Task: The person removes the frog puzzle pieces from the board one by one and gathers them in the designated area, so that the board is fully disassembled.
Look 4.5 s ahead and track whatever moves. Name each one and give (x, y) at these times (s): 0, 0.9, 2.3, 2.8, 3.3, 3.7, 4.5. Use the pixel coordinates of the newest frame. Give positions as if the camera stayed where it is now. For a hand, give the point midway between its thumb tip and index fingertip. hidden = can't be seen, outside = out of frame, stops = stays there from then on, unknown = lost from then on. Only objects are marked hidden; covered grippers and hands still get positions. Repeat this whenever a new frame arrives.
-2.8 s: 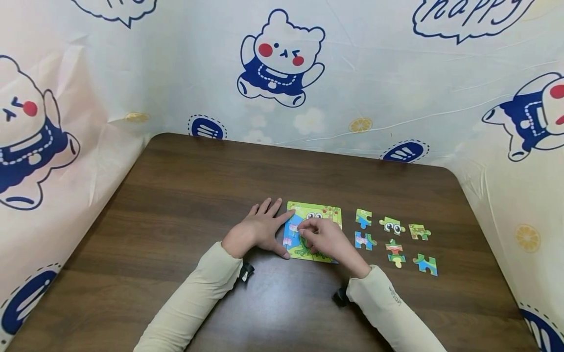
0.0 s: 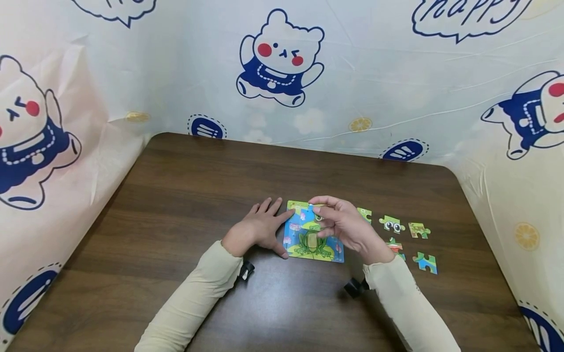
blue corner puzzle piece with pink lotus: (304, 214) (367, 220) (374, 254) (369, 270) (367, 272) (361, 275) (361, 275)
right hand: (304, 206) (363, 209) (370, 244) (365, 259) (369, 261) (375, 255) (320, 226)

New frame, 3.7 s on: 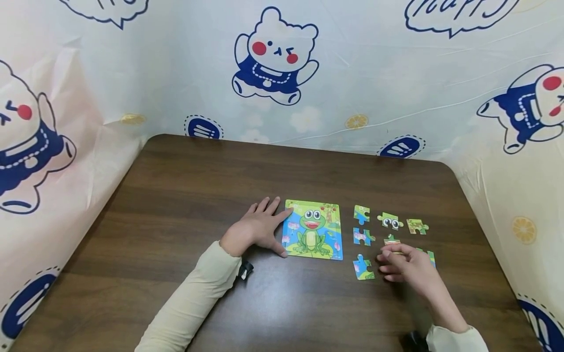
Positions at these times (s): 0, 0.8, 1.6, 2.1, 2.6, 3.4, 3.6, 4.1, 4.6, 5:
green frog belly puzzle piece: (311, 246) (311, 246) (311, 246) (311, 246) (311, 246) (310, 244) (311, 244) (312, 241) (323, 219) (336, 220)
right hand: (374, 251) (318, 224) (304, 230) (304, 233) (304, 233) (307, 239) (307, 242) (307, 240) (315, 216) (331, 211)

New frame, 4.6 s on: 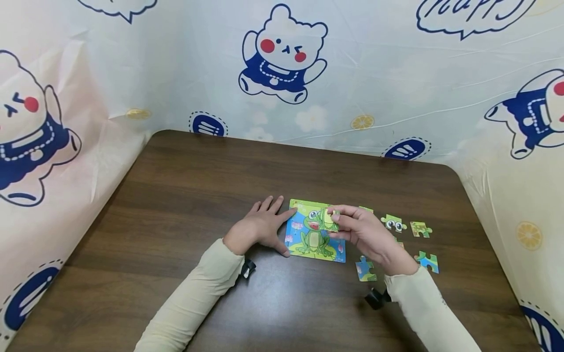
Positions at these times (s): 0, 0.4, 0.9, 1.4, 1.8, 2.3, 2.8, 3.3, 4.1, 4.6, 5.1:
green frog belly puzzle piece: (328, 220) (342, 221) (395, 224) (439, 227) (433, 229) (400, 268) (399, 274) stops
right hand: (319, 216) (336, 212) (385, 215) (427, 220) (425, 224) (392, 261) (394, 266) (418, 264) (339, 223) (320, 218) (322, 224)

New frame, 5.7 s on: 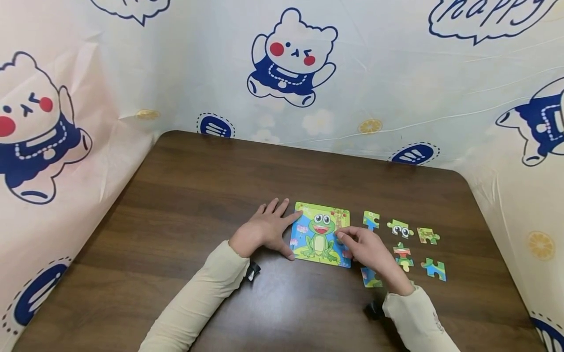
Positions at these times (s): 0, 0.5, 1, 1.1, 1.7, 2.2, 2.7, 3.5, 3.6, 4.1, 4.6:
blue and green corner puzzle piece: (340, 256) (340, 256) (340, 255) (340, 255) (346, 242) (369, 229) (413, 226) (472, 242) (474, 244) (476, 261) (446, 293)
right hand: (329, 235) (329, 238) (332, 242) (332, 242) (339, 228) (358, 216) (409, 213) (471, 229) (472, 231) (474, 249) (444, 279)

